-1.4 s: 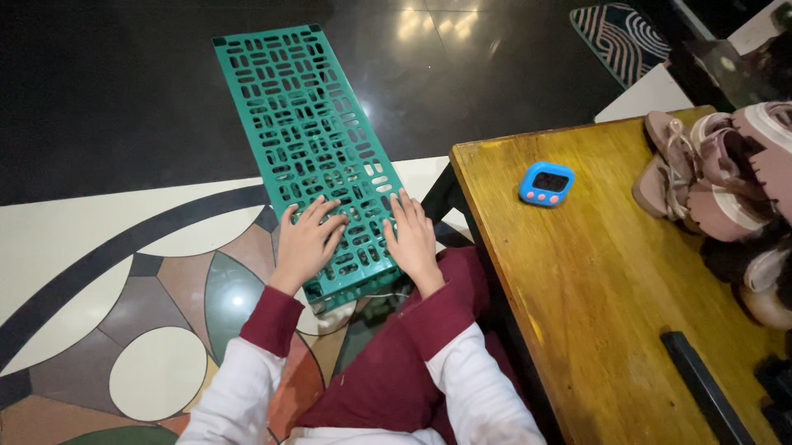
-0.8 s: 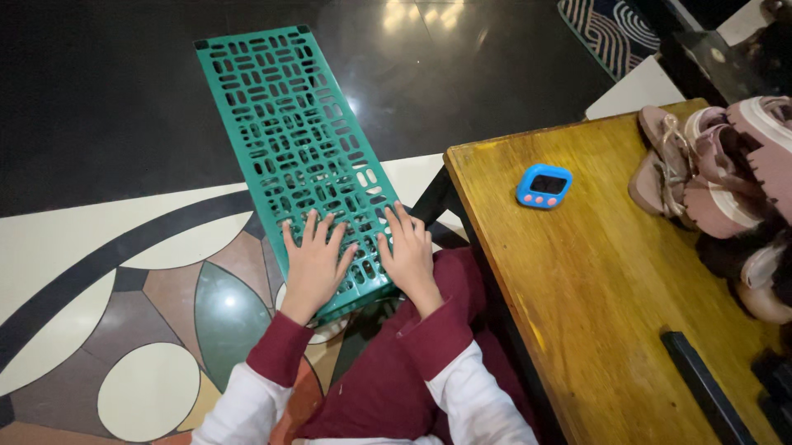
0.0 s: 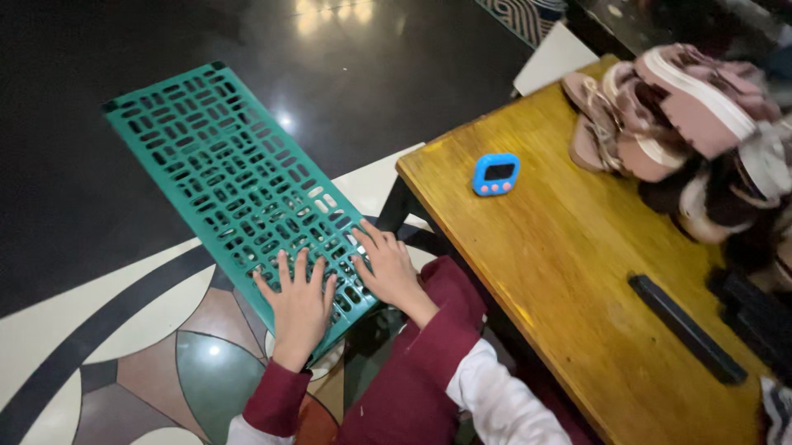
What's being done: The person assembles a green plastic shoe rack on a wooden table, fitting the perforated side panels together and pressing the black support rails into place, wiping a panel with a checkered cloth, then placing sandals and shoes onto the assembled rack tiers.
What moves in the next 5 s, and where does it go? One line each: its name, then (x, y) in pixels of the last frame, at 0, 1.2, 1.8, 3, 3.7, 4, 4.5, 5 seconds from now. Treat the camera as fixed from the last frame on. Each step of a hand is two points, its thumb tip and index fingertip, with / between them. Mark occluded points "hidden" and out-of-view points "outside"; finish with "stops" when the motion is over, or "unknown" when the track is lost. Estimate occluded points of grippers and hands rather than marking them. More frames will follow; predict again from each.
left hand: (331, 278)/(318, 259) (688, 428)/(755, 402) outside outside outside outside outside outside
right hand: (355, 259)/(355, 231) (702, 434)/(709, 412) outside outside outside outside outside outside

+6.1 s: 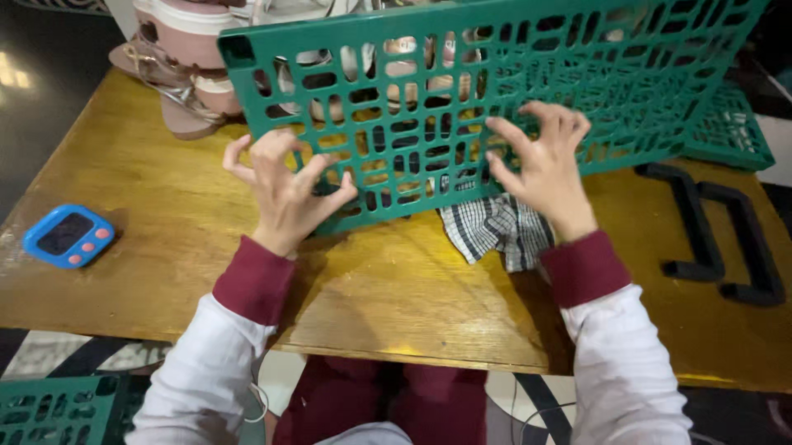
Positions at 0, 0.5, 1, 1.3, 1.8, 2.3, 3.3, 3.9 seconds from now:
green perforated plastic panel: (495, 105) (459, 82) (432, 114) (407, 160) (394, 178) (368, 178) (378, 168) (370, 158)
left hand: (344, 173)/(328, 164) (293, 172)/(272, 164) (255, 211)/(228, 190) (253, 234)/(226, 214) (239, 264)/(210, 251) (226, 255)/(208, 243) (221, 253)/(208, 240) (221, 236)/(208, 218)
right hand: (487, 159)/(492, 126) (419, 48)/(427, 40) (393, 175)/(366, 123) (425, 268)/(384, 207) (415, 271)/(371, 230) (388, 270)/(352, 232) (377, 265)/(352, 230) (371, 254)/(349, 219)

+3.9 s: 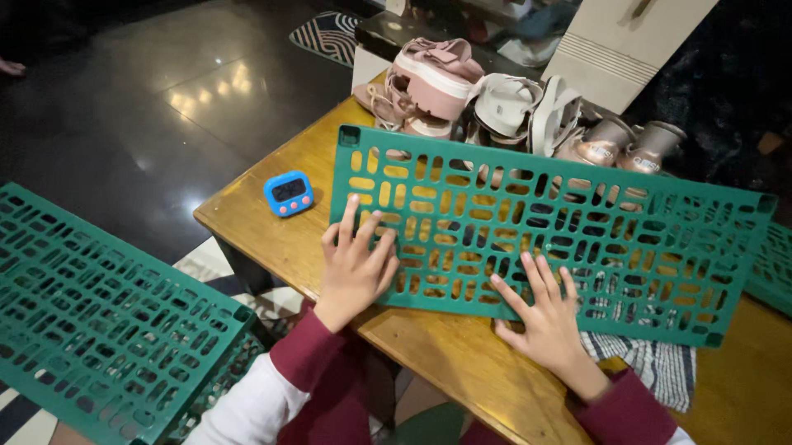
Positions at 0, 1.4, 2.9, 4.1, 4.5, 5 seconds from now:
green perforated plastic panel: (538, 235) (539, 243) (550, 240) (569, 290) (586, 311) (582, 284)
left hand: (391, 252)/(391, 234) (397, 241)/(391, 230) (402, 252)/(391, 230) (357, 342)/(341, 284) (366, 317)/(336, 262) (394, 239)/(376, 195)
right hand: (496, 321)/(493, 280) (497, 325)/(499, 292) (514, 326)/(503, 293) (587, 312)/(570, 281) (608, 307)/(596, 289) (620, 282)/(599, 256)

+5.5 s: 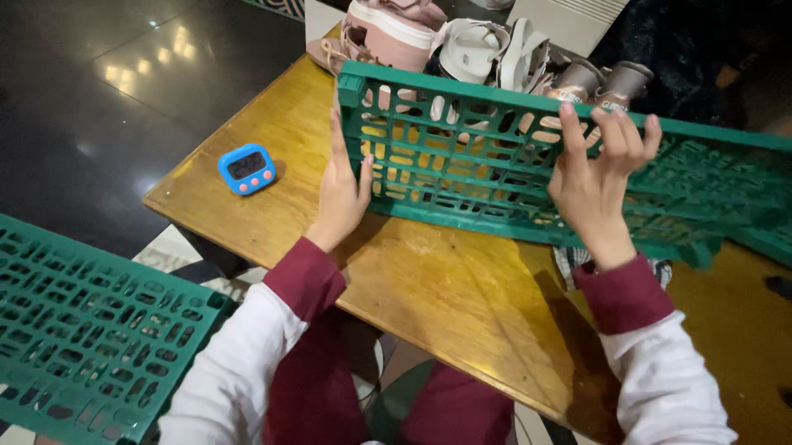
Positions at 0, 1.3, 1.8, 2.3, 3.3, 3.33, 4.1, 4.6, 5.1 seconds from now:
green perforated plastic panel: (544, 167) (537, 140) (550, 123) (556, 122) (548, 129) (547, 129) (543, 128) (504, 145) (510, 145)
left hand: (369, 158)/(329, 114) (419, 184)/(410, 139) (445, 233)/(431, 210) (446, 217)/(430, 210) (434, 215)/(429, 215) (434, 215)/(427, 216) (425, 224)/(424, 222) (404, 236)/(419, 224) (402, 235)/(419, 228)
right hand: (584, 149)/(560, 114) (503, 231)/(479, 213) (519, 213)/(498, 196) (512, 217)/(495, 196) (511, 219)/(506, 196) (511, 220)/(505, 197) (514, 226)/(496, 211) (492, 235)/(472, 222) (513, 239)/(506, 216)

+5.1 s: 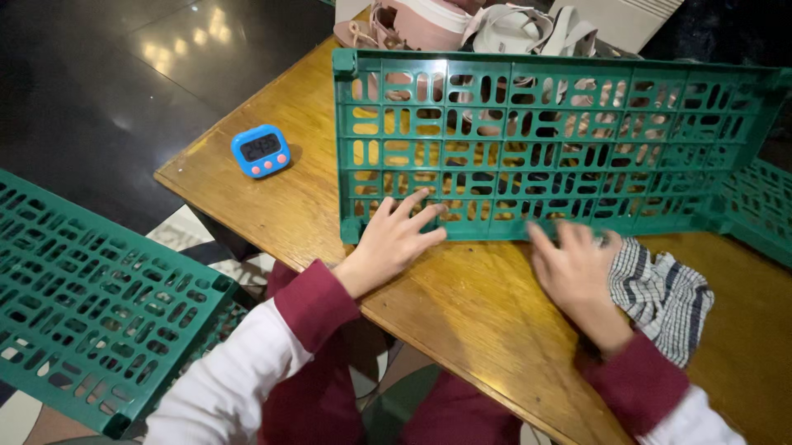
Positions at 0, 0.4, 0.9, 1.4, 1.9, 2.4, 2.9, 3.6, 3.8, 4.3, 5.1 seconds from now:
green perforated plastic panel: (547, 148) (544, 152) (550, 161) (543, 160) (541, 164) (545, 164) (545, 168) (554, 184) (563, 186) (549, 186) (551, 194)
checkered cloth: (656, 293) (652, 296) (499, 255) (467, 263) (374, 258) (383, 256) (412, 91) (395, 171) (373, 166) (437, 90) (408, 100)
left hand: (420, 237)/(438, 232) (428, 242)/(436, 233) (441, 263)/(453, 234) (368, 245)/(357, 209) (354, 232)/(352, 197) (356, 222)/(333, 160) (363, 239)/(346, 169) (359, 236)/(346, 180) (359, 235)/(342, 184) (353, 240)/(336, 178) (369, 92)/(368, 81)
right hand: (539, 250)/(534, 225) (592, 295)/(608, 264) (498, 256)/(504, 229) (447, 252)/(455, 222) (356, 254)/(365, 218) (379, 262)/(365, 230) (401, 136)/(402, 106) (375, 212)/(367, 212) (361, 224)/(353, 213) (430, 135)/(419, 101) (411, 155)/(394, 119)

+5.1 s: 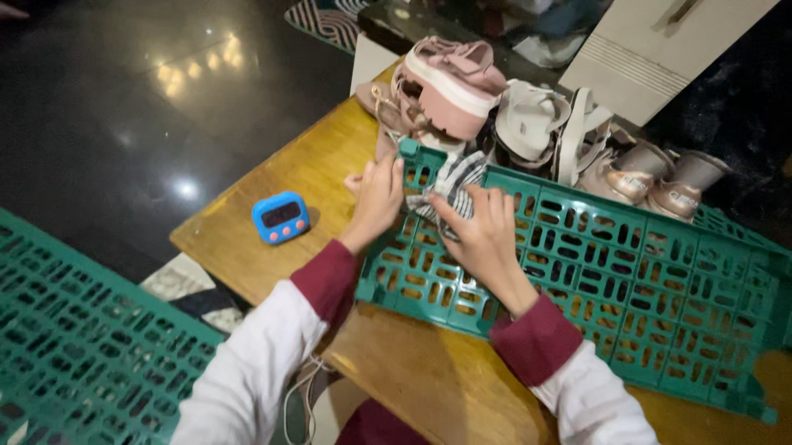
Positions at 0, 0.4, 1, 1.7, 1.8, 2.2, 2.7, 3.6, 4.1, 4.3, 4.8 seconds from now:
green perforated plastic panel: (579, 274) (565, 262) (569, 266) (570, 271) (572, 271) (574, 272) (577, 273) (571, 269) stops
checkered cloth: (450, 189) (426, 159) (470, 184) (464, 195) (452, 202) (426, 236) (428, 235) (428, 189) (425, 192) (425, 190) (440, 179)
left hand: (402, 162)/(400, 151) (397, 159)/(400, 135) (397, 172)/(401, 150) (400, 182)/(395, 150) (397, 182)/(395, 149) (395, 181)/(398, 150) (397, 180)/(398, 150) (387, 164)/(400, 147) (389, 159)/(401, 141) (390, 160)/(401, 144) (398, 172)/(398, 141)
right hand: (441, 228)/(429, 197) (413, 185)/(400, 155) (456, 200)/(461, 180) (446, 210)/(450, 187) (442, 222)/(439, 199) (415, 262)/(400, 249) (415, 261)/(401, 247) (424, 219)/(406, 187) (410, 219)/(407, 172) (408, 215)/(406, 178) (429, 204)/(423, 159)

